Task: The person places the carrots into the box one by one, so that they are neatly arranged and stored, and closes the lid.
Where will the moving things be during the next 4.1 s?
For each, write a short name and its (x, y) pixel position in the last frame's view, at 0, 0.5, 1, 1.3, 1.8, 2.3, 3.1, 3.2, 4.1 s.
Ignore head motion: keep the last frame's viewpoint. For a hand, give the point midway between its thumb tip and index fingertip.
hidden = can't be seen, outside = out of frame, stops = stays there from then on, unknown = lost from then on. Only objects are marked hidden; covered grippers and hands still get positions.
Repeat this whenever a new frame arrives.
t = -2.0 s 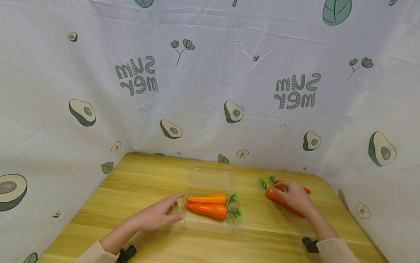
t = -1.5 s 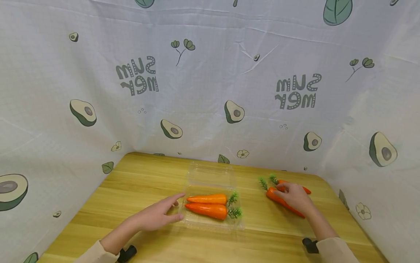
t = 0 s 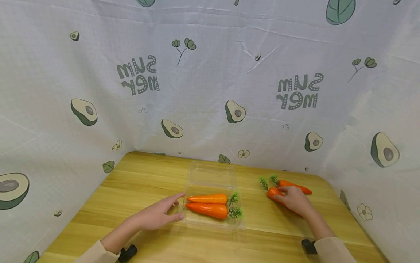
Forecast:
red-orange toy carrot with green leaves: (280, 197) (277, 196) (274, 197) (272, 199) (268, 203) (267, 207) (270, 212) (271, 215) (274, 215)
right hand: (283, 195) (283, 196) (280, 198) (278, 201) (275, 205) (274, 206) (272, 209) (273, 209) (285, 211)

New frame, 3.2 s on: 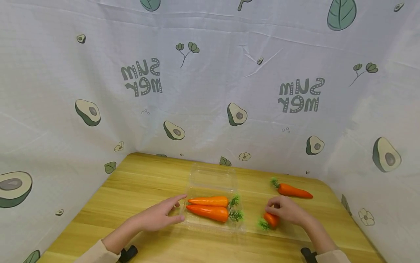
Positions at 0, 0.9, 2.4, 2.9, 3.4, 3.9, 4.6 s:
red-orange toy carrot with green leaves: (272, 218) (275, 218) (273, 214) (272, 211) stops
right hand: (274, 212) (286, 215) (282, 219) (281, 213) (279, 210) (279, 210) (285, 209)

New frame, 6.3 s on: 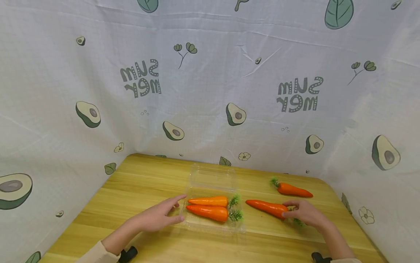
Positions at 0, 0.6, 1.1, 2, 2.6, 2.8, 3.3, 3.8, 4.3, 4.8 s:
red-orange toy carrot with green leaves: (270, 208) (270, 208) (270, 208) (271, 207) (271, 203) (271, 203) (269, 201) (267, 198) (263, 197) (260, 197)
right hand: (291, 211) (291, 212) (291, 212) (292, 212) (291, 210) (291, 209) (289, 207) (287, 204) (283, 202) (280, 201)

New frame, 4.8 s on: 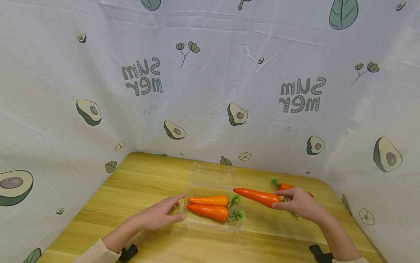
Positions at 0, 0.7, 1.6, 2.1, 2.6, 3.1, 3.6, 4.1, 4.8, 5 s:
red-orange toy carrot with green leaves: (261, 197) (256, 200) (249, 203) (245, 205) (240, 207) (235, 208) (230, 210) (224, 213) (217, 215) (216, 216)
right hand: (281, 202) (277, 204) (269, 207) (266, 208) (260, 209) (255, 211) (249, 214) (244, 216) (236, 218) (235, 218)

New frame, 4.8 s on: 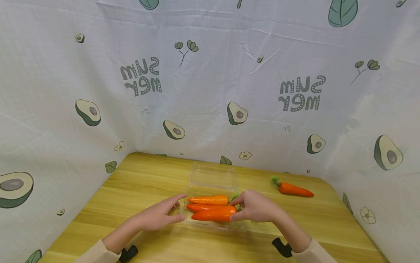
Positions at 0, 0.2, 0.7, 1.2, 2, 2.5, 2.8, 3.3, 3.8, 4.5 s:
right hand: (236, 217) (235, 218) (232, 221) (232, 222) (230, 223) (231, 223) (231, 224) (233, 224) (239, 226) (241, 229)

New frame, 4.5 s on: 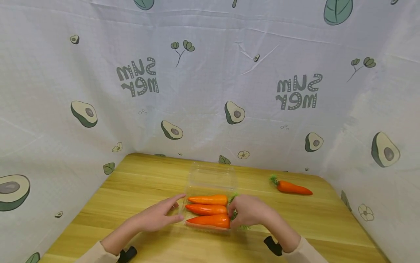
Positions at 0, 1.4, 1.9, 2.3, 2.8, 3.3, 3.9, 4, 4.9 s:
right hand: (240, 228) (232, 225) (231, 225) (231, 225) (232, 227) (232, 227) (226, 223) (226, 220) (239, 203)

